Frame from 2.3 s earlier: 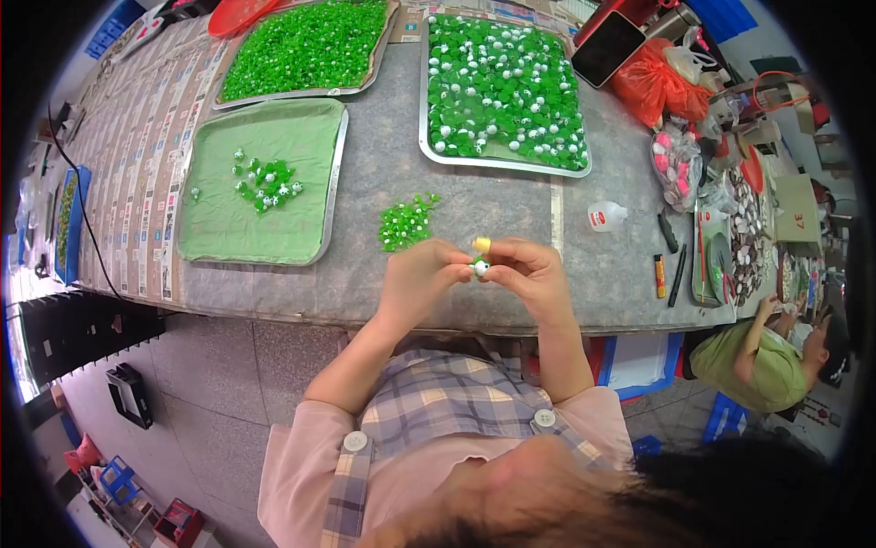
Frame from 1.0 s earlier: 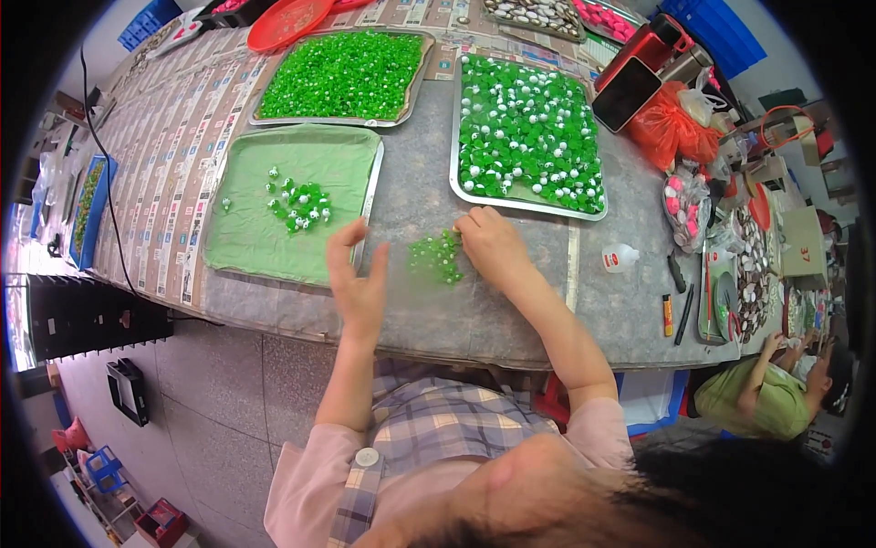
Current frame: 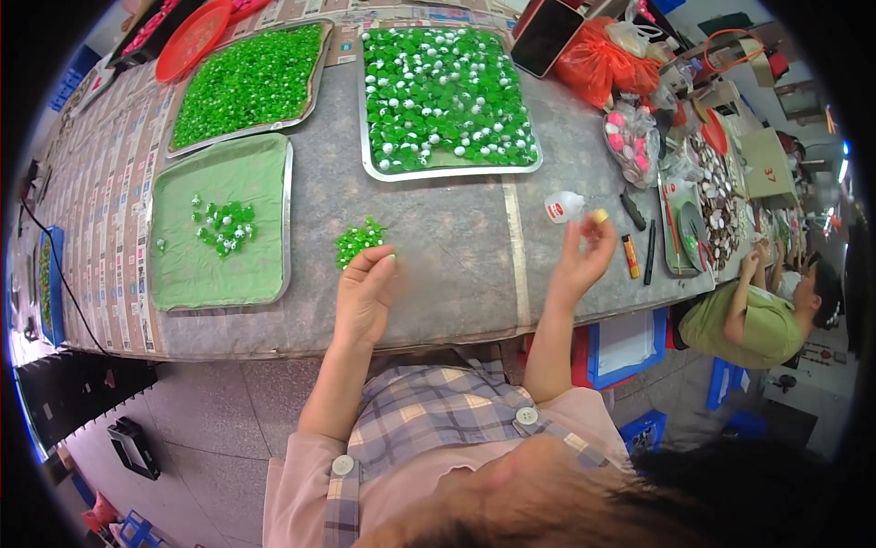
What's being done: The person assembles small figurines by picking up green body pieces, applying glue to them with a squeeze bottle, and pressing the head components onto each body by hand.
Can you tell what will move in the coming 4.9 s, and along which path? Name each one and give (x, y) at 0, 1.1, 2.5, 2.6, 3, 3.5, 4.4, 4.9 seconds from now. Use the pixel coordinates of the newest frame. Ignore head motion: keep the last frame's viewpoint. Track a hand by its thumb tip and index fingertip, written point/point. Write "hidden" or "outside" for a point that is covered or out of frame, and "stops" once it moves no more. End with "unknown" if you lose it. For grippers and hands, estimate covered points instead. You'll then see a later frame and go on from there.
white squeeze glue bottle: (564, 207) (493, 270) (498, 268) (497, 269) (544, 228) (573, 200) (562, 204) (562, 204)
green figurine body piece: (396, 256) (411, 268) (410, 266) (410, 266) (408, 264) (408, 264) (409, 265) (416, 266)
green and white figurine head: hidden hidden hidden hidden hidden hidden (441, 211) (430, 270)
left hand: (384, 258)/(387, 249) (401, 267)/(403, 256) (402, 269)/(400, 259) (402, 269)/(400, 259) (403, 266)/(401, 257) (397, 264)/(396, 254) (397, 266)/(398, 256) (407, 268)/(407, 256)
right hand: (569, 221)/(587, 214) (482, 288)/(509, 249) (494, 279)/(514, 250) (491, 279)/(512, 250) (537, 237)/(550, 225) (563, 201)/(575, 187) (444, 219)/(444, 201) (438, 278)/(435, 260)

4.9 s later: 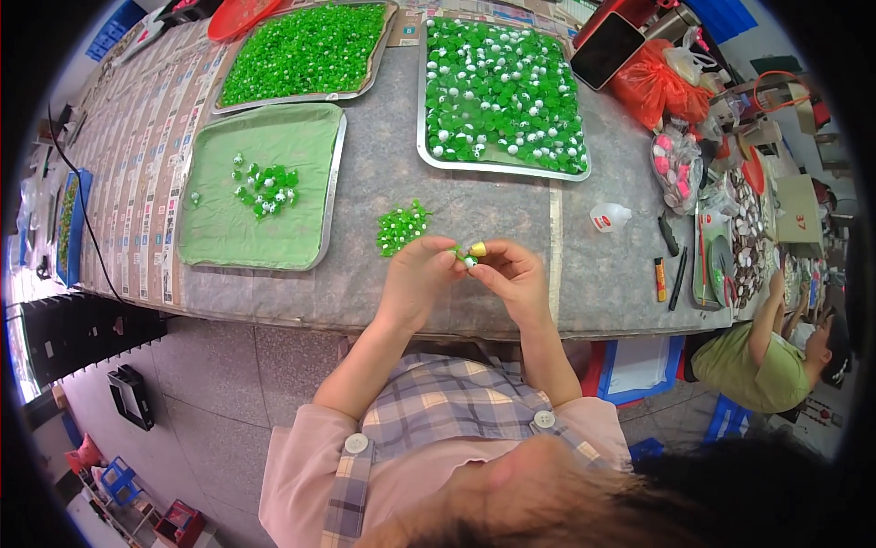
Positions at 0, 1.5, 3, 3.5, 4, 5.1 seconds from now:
white squeeze glue bottle: (609, 216) (609, 216) (609, 216) (609, 216) (609, 216) (588, 244)
green figurine body piece: (458, 255) (473, 271) hidden hidden hidden hidden
green figurine body piece: hidden hidden hidden (459, 247) (462, 272) (451, 250)
left hand: (449, 255)/(451, 243) (464, 274)/(465, 264) (374, 232)/(368, 216) (438, 250)/(441, 238) (459, 259)/(471, 263) (438, 250)/(447, 242)
right hand: (478, 269)/(477, 252) (488, 266)/(478, 254) (485, 236)/(487, 229) (471, 248)/(479, 237) (473, 272)/(479, 258) (569, 249)/(583, 226)

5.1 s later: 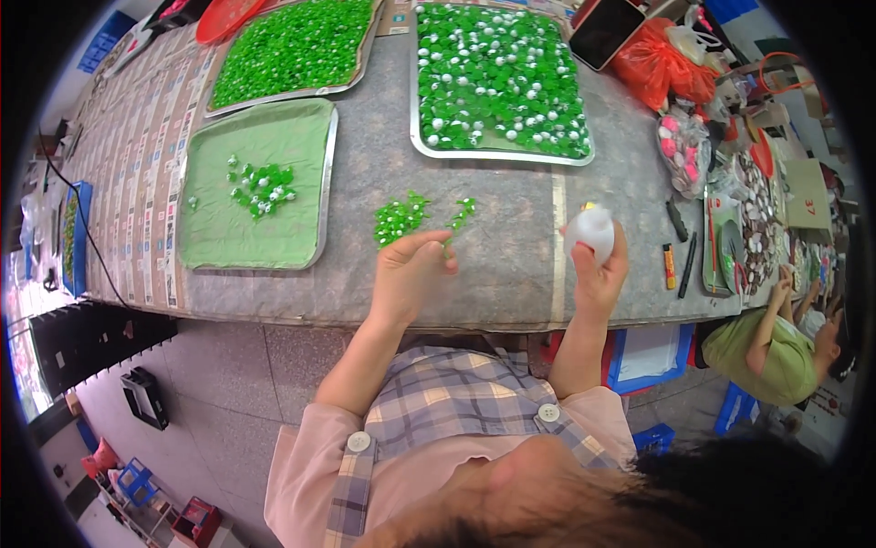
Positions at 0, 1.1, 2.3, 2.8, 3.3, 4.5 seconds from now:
white squeeze glue bottle: (591, 233) (527, 265) (536, 262) (609, 207) (621, 208) (609, 207)
right hand: (572, 239)/(586, 214) (512, 277)/(547, 247) (529, 272)/(554, 243) (612, 206)/(627, 188) (621, 208)/(627, 188) (500, 207)/(503, 178)

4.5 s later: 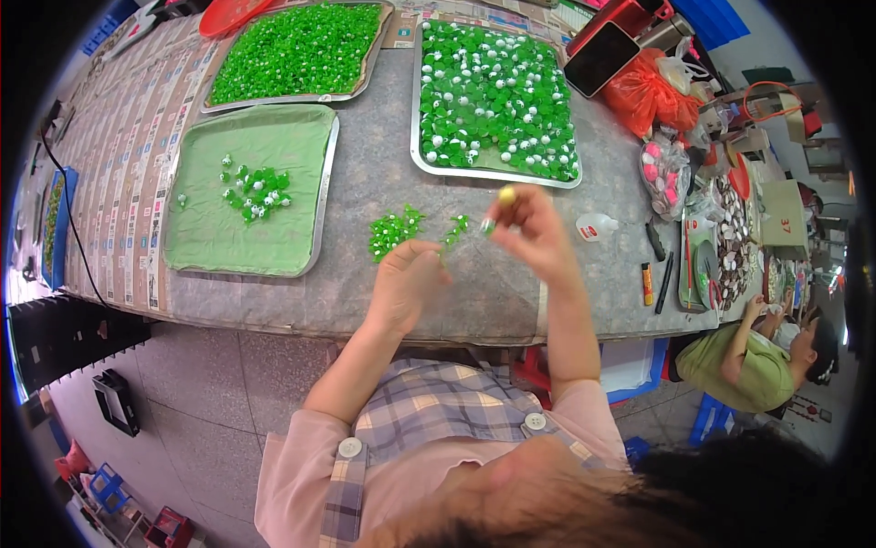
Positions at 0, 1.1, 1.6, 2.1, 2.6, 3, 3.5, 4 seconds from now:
green figurine body piece: (443, 256) (465, 283) (457, 264) (462, 269) (468, 274) (471, 282) (470, 284) (451, 282)
green and white figurine head: (489, 226) (468, 266) (479, 265) (471, 269) (475, 276) (477, 282) (475, 279) (456, 277)
left hand: (431, 252)/(434, 251) (457, 282)/(458, 272) (451, 267)/(452, 261) (456, 271)/(454, 265) (466, 282)/(459, 272) (462, 284)/(462, 279) (463, 285)/(463, 278) (444, 284)/(442, 278)
right hand: (497, 224)/(502, 197) (478, 274)/(474, 255) (488, 270)/(488, 251) (480, 273)/(480, 257) (481, 280)/(482, 266) (484, 285)/(478, 269) (483, 278)/(474, 268) (465, 276)/(455, 264)

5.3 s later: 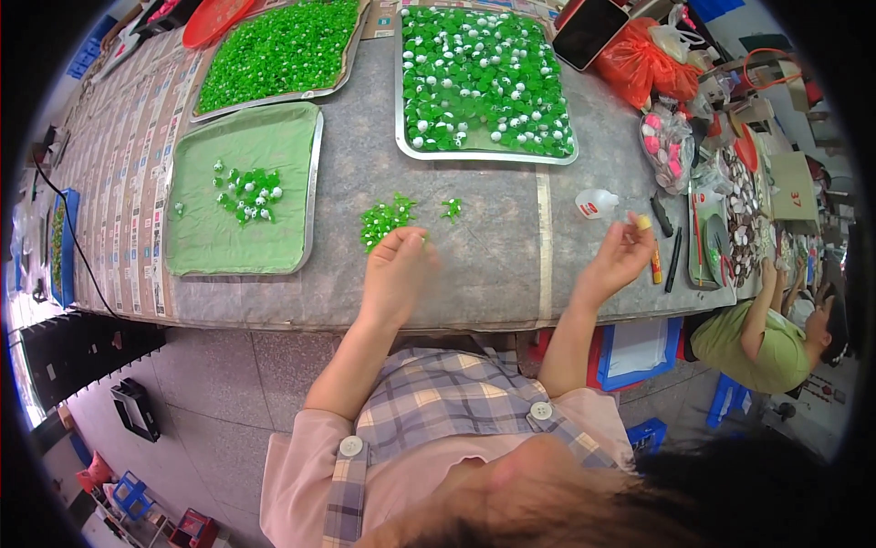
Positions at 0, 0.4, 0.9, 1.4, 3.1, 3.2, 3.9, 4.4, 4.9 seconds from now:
white squeeze glue bottle: (595, 204) (600, 209) (544, 258) (522, 255) (553, 248) (584, 221) (598, 208) stops
green figurine body piece: (424, 240) (440, 246) (437, 251) hidden (439, 246) (438, 246) (434, 240) (445, 244) (457, 249)
green and white figurine head: hidden hidden hidden hidden hidden hidden hidden (495, 126) (462, 246)
right hand: (615, 222)/(635, 217) (590, 211)/(597, 196) (543, 282)/(564, 236) (513, 269)/(542, 236) (545, 255)/(570, 233) (577, 228)/(592, 214) (622, 202)/(653, 195) (500, 137)/(500, 115) (471, 254)/(468, 214)

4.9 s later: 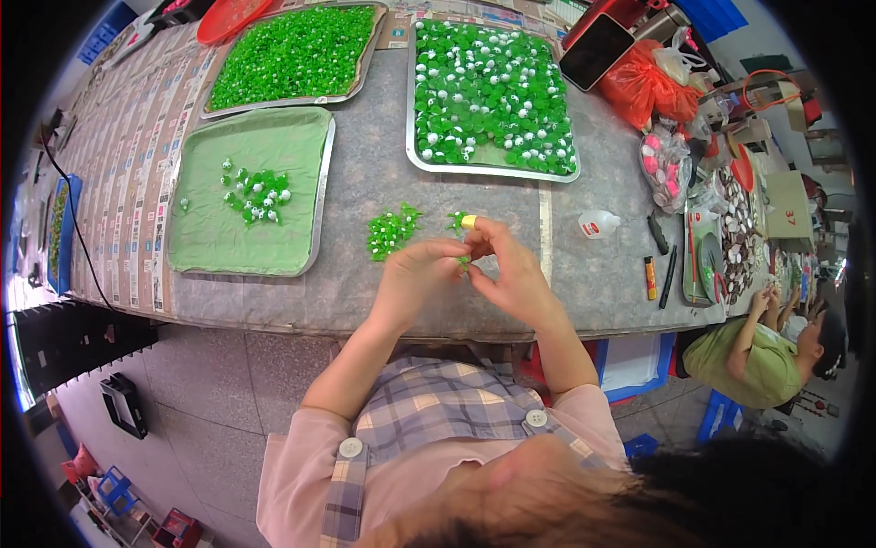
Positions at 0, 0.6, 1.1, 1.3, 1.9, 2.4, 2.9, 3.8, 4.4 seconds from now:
white squeeze glue bottle: (597, 223) (597, 223) (597, 223) (597, 223) (597, 223) (597, 223) (597, 223) (597, 223) (554, 261)
left hand: (453, 257)/(459, 246) (456, 269)/(460, 261) (447, 261)/(453, 253) (450, 265)/(453, 259) (459, 273)/(462, 267) (450, 277)/(449, 270) (288, 217)/(269, 203) (412, 246)/(414, 240) (430, 252)/(436, 245)
right hand: (474, 266)/(474, 226) (477, 267)/(472, 257) (477, 269)/(478, 251) (474, 269)/(476, 255) (480, 274)/(472, 256) (469, 269)/(460, 258) (457, 233)/(443, 220) (617, 230)/(644, 227) (541, 279)/(559, 250)

